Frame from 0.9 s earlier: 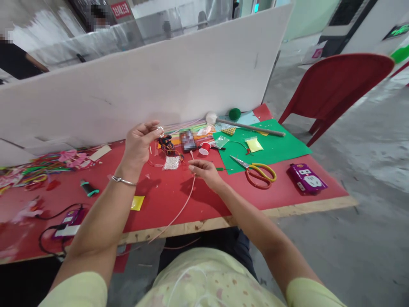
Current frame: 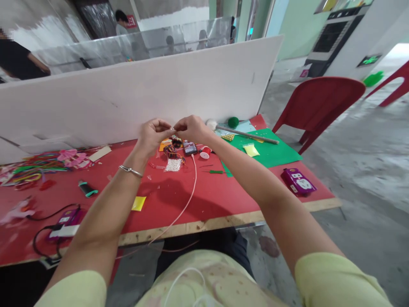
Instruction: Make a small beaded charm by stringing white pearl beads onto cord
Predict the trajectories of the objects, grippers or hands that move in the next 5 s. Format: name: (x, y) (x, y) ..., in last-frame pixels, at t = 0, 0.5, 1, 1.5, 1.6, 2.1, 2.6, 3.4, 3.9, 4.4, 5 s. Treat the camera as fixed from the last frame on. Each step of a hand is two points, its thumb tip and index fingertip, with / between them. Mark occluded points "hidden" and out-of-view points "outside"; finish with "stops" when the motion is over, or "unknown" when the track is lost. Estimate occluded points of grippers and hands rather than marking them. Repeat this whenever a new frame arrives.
beaded charm with white pearls and dark cord: (175, 139) (190, 140) (208, 144) (217, 148) (217, 148) (215, 151) (215, 151) (209, 154) (212, 155) (236, 151) (273, 148)
left hand: (178, 131)/(170, 128) (184, 143)/(193, 137) (212, 153)/(210, 143) (217, 155)/(216, 148) (217, 154)/(215, 149) (216, 154)/(214, 151) (214, 155)/(213, 152) (211, 159)/(210, 154) (205, 153)/(207, 154) (233, 143)/(237, 144) (270, 147)/(272, 143)
right hand: (178, 134)/(174, 132) (190, 133)/(190, 132) (212, 136)/(211, 134) (219, 142)/(219, 139) (221, 145)/(219, 144) (217, 150)/(217, 152) (215, 155)/(214, 151) (217, 157)/(214, 153) (211, 160)/(215, 151) (239, 152)/(238, 148) (271, 151)/(272, 148)

